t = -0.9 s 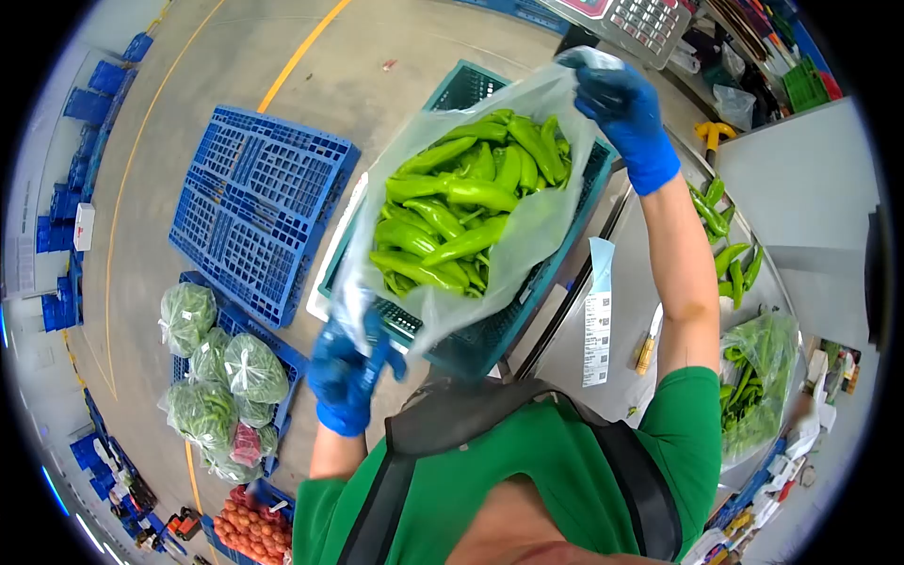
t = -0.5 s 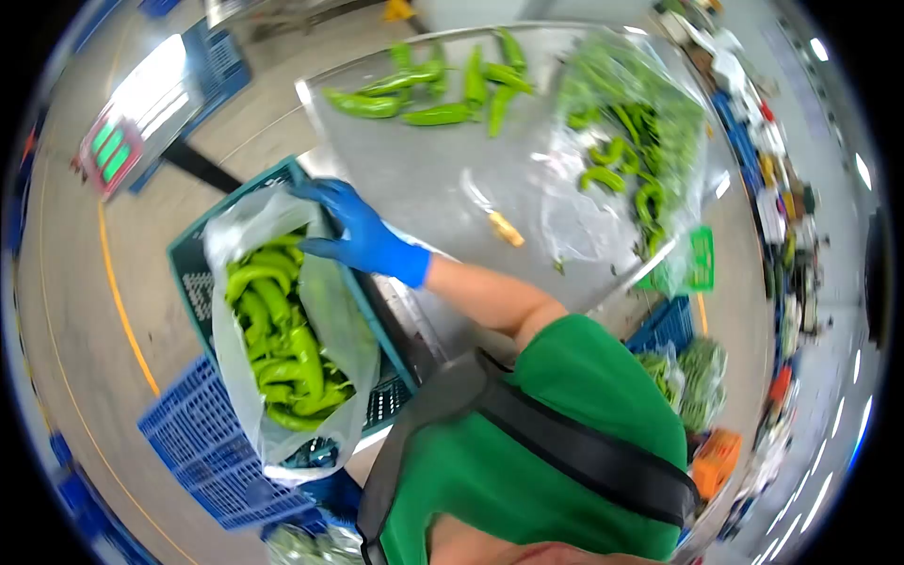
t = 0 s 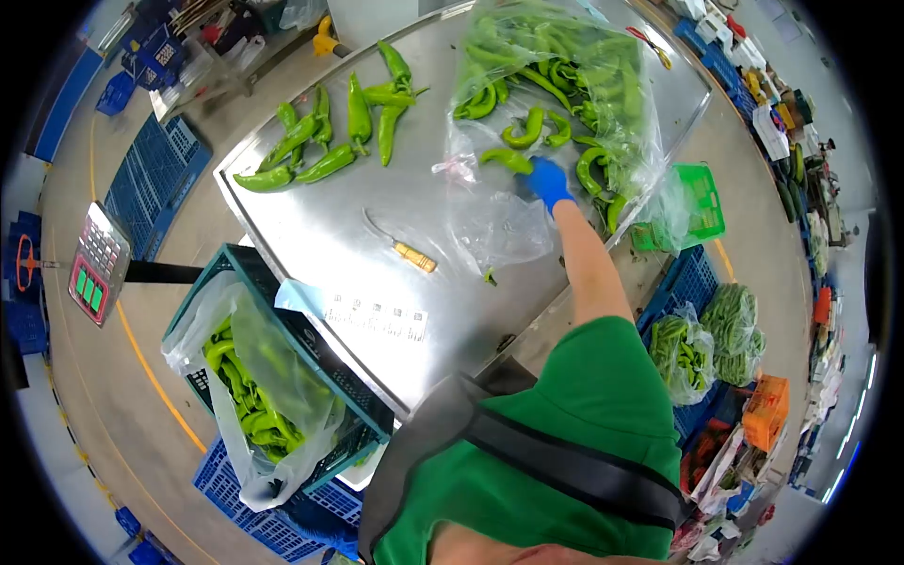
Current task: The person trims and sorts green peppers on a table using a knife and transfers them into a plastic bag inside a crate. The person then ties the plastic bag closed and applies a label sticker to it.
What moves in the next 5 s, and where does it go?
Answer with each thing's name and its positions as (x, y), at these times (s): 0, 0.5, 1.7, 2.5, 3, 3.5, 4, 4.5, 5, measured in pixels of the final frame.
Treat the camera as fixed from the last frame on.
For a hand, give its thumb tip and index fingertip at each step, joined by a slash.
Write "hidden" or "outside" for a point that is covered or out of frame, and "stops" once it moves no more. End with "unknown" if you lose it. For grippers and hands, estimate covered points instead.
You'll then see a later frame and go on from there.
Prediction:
clear plastic bag of large green peppers: (258, 388) (258, 388) (270, 401) (275, 379) (276, 376) (238, 389) (252, 373) (271, 377) (271, 377)
strip of labels on light blue backing: (353, 311) (353, 311) (353, 311) (353, 311) (353, 311) (353, 311) (353, 311) (339, 308) (379, 291)
left hand: (312, 467)/(299, 457) (326, 509)/(312, 501) (252, 521)/(253, 484) (262, 437)/(263, 434) (237, 440)/(244, 453) (204, 448)/(199, 429) (211, 434)/(215, 425) (204, 403)/(203, 405) (352, 356)/(354, 347)
right hand: (522, 171)/(531, 164) (513, 142)/(504, 138) (243, 385)/(248, 384) (228, 364)/(235, 360) (238, 330)/(244, 330) (194, 430)/(190, 428) (226, 434)/(231, 417) (322, 343)/(316, 323) (405, 329)/(410, 323)

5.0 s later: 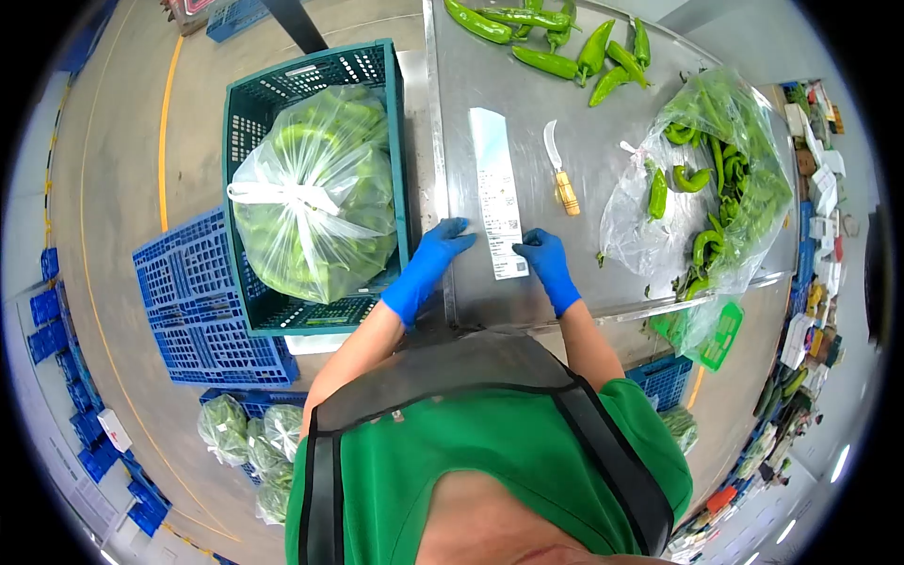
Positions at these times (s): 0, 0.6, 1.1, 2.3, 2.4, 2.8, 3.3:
strip of labels on light blue backing: (497, 195) (484, 204) (490, 199) (504, 171) stops
left hand: (469, 235)/(468, 226) (473, 216)/(473, 190) (477, 200)/(486, 179) (306, 258)/(266, 246) (304, 270)/(265, 264) (291, 304)/(309, 293) (299, 276)/(323, 257)
right hand: (516, 246)/(521, 244) (492, 194)/(489, 178) (484, 180)/(480, 169) (310, 151)/(291, 124) (319, 182)/(294, 150) (250, 220)/(243, 203) (249, 211)/(258, 212)

